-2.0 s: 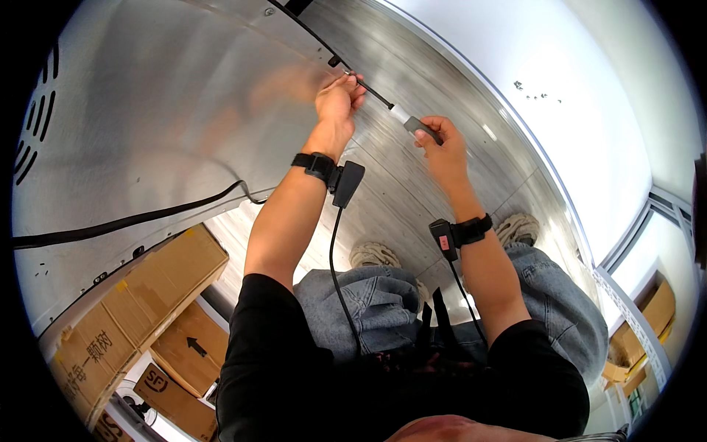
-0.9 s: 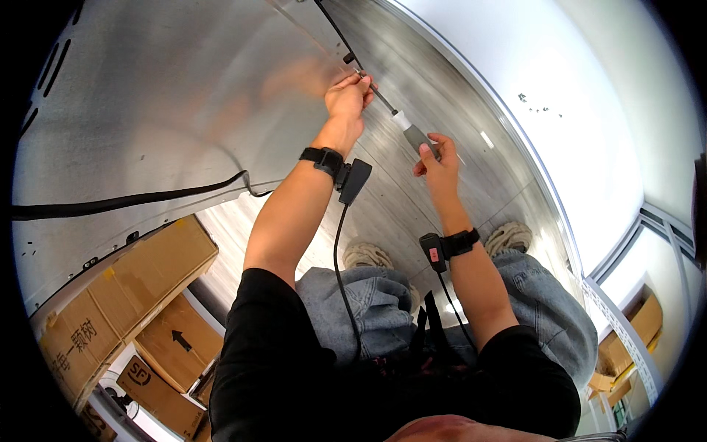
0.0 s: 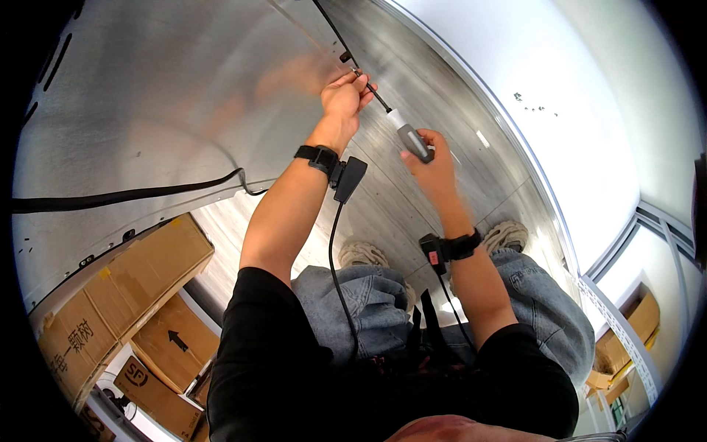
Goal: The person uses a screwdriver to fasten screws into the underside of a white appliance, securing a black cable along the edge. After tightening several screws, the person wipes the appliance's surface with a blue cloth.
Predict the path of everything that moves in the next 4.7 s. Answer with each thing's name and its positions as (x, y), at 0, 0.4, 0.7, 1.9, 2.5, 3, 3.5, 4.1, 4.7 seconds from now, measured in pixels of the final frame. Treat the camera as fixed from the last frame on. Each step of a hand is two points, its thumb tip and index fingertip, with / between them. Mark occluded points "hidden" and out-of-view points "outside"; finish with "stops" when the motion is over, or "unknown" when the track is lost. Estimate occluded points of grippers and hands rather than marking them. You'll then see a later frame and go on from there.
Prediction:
gray and white screwdriver: (395, 117) (395, 117) (390, 119) (394, 116) (392, 116) (392, 115) (392, 113) (397, 113) (426, 128)
right hand: (412, 146)/(419, 136) (419, 140)/(410, 145) (406, 142)/(413, 136) (409, 136)/(414, 131) (408, 132)/(410, 136) (418, 132)/(411, 138) (411, 127)/(414, 128) (404, 129)/(415, 128) (437, 143)/(434, 149)

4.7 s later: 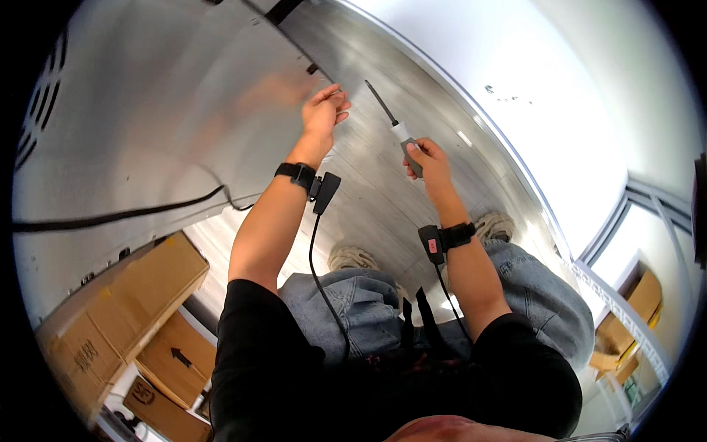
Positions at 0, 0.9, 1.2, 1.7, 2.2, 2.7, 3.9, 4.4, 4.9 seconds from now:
gray and white screwdriver: (399, 129) (498, 157) (484, 148) (364, 137) (333, 153) (322, 179) (314, 220) (312, 216) (312, 210)
small metal screw: hidden (478, 86) (470, 80) (307, 94) (253, 136) (255, 180) (266, 209) (259, 206) (258, 206)
left hand: (340, 97)/(341, 88) (476, 87)/(474, 82) (465, 80)/(466, 79) (289, 92)/(302, 86) (243, 139)/(252, 133) (244, 179)/(252, 174) (261, 210)/(265, 204) (253, 208)/(259, 202) (252, 207)/(258, 201)
right hand: (410, 143)/(409, 149) (497, 173)/(492, 176) (483, 166)/(481, 167) (377, 155)/(379, 151) (349, 165)/(353, 158) (336, 187)/(339, 178) (330, 227)/(334, 218) (326, 226)/(330, 215) (326, 220)/(329, 209)

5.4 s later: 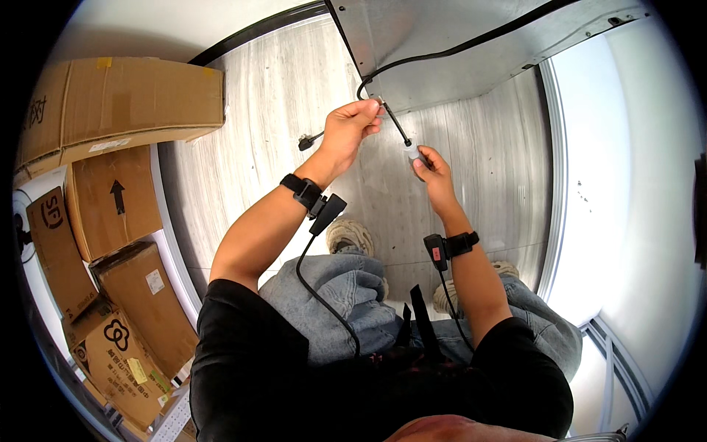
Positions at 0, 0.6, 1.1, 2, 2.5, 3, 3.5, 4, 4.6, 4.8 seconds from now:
gray and white screwdriver: (412, 149) (418, 147) (413, 154) (395, 157) (392, 148) (387, 145) (381, 145) stops
black power cord: (447, 52) (440, 52) (467, 84) (472, 70) stops
small metal screw: (381, 101) (395, 104) (388, 120) (371, 99) (374, 90) (368, 87) stops
left hand: (370, 103)/(378, 103) (355, 92)/(350, 99) (377, 120)/(380, 121) (367, 100)/(382, 88) (369, 90)/(382, 87) stops
right hand: (414, 160)/(413, 150) (420, 156)/(419, 144) (417, 163)/(415, 149) (400, 167)/(396, 162) (396, 159)/(394, 158) (391, 155)/(388, 155) (385, 156)/(386, 161) (384, 161)/(378, 167) (394, 152)/(379, 165) (393, 151)/(377, 165)

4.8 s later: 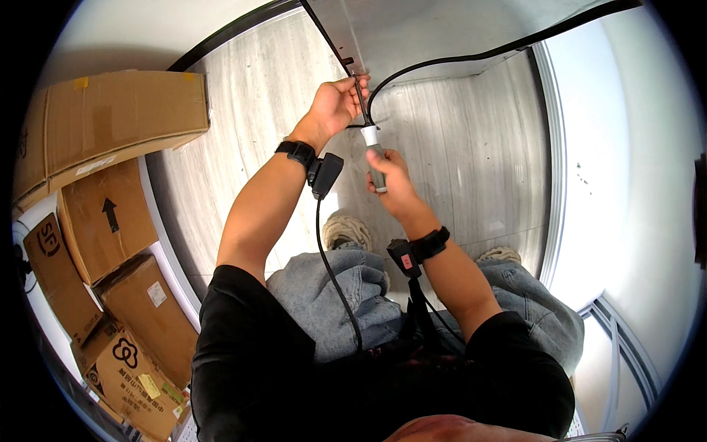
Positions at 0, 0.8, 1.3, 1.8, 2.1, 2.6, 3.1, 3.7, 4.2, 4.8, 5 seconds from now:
gray and white screwdriver: (369, 134) (371, 134) (371, 132) (371, 133) (371, 135) (415, 138) (578, 138) (605, 219) (584, 234) (570, 179) (568, 164)
small metal screw: hidden hidden hidden hidden hidden hidden hidden (570, 163) (568, 163) (565, 122) (548, 107)
right hand: (386, 143)/(370, 158) (382, 143)/(371, 152) (381, 138)/(372, 148) (381, 138)/(370, 150) (373, 145)/(368, 151) (428, 159)/(423, 154) (603, 174)/(585, 145) (602, 239)/(600, 227) (579, 250)/(580, 239) (573, 205)/(572, 185) (574, 190)/(575, 168)

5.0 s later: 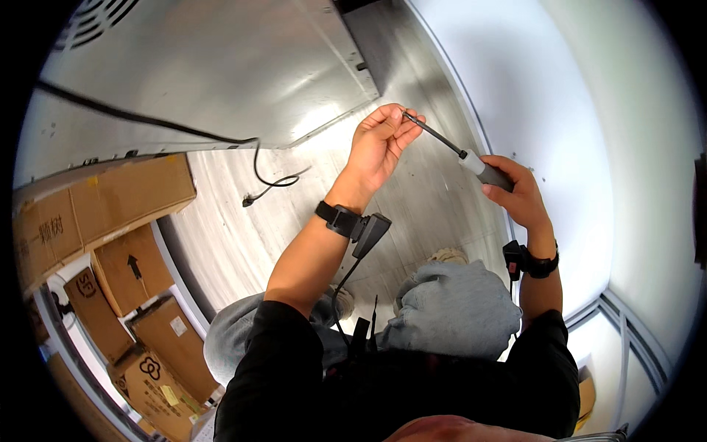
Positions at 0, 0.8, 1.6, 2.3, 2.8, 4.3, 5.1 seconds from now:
gray and white screwdriver: (470, 160) (412, 124) (389, 120) (385, 117) (387, 115) (391, 112) (496, 171)
small metal screw: (403, 113) (368, 67) (361, 52) (359, 52) (358, 54) (357, 59) hidden
left hand: (395, 110)/(404, 110) (363, 66)/(374, 68) (357, 54)/(368, 53) (364, 56)/(379, 57) (364, 62)/(379, 61) (369, 62)/(375, 64) (475, 130)/(481, 121)
right hand: (485, 188)/(482, 162) (419, 151)/(433, 140) (394, 146)/(402, 144) (402, 137)/(395, 140) (405, 141)/(391, 151) (415, 135)/(398, 151) (502, 192)/(494, 188)

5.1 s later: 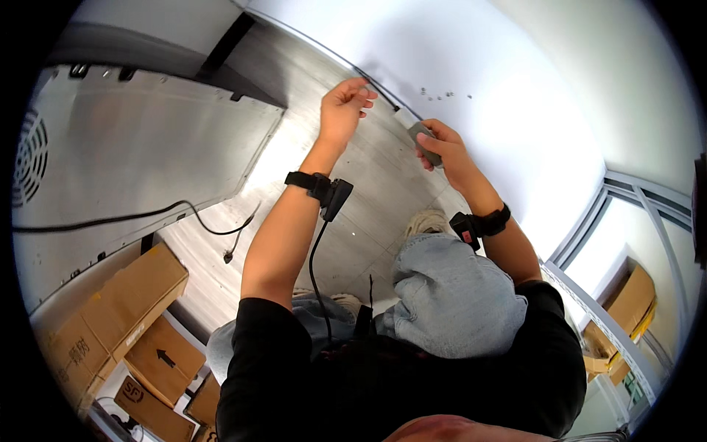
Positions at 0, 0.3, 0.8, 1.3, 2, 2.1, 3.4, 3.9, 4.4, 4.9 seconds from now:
gray and white screwdriver: (404, 116) (470, 117) (445, 128) (346, 132) (158, 277) (154, 286) (182, 269) (183, 267) (182, 266) (175, 270)
small metal screw: (423, 91) (421, 91) (397, 79) (231, 150) (129, 270) (127, 272) (121, 248) stops
left hand: (366, 91)/(369, 80) (416, 102)/(411, 93) (389, 85)/(393, 87) (245, 143)/(249, 138) (150, 246)/(150, 245) (148, 248)/(148, 247) (145, 224)/(148, 215) (146, 222)/(148, 215) (144, 223)/(146, 216) (146, 228)/(153, 214)
right hand: (420, 132)/(415, 133) (478, 137)/(472, 133) (457, 151)/(456, 133) (373, 144)/(356, 124) (177, 298)/(158, 273) (172, 305)/(153, 280) (195, 292)/(200, 278) (196, 291)/(202, 277) (195, 291)/(201, 276) (186, 293)/(195, 281)

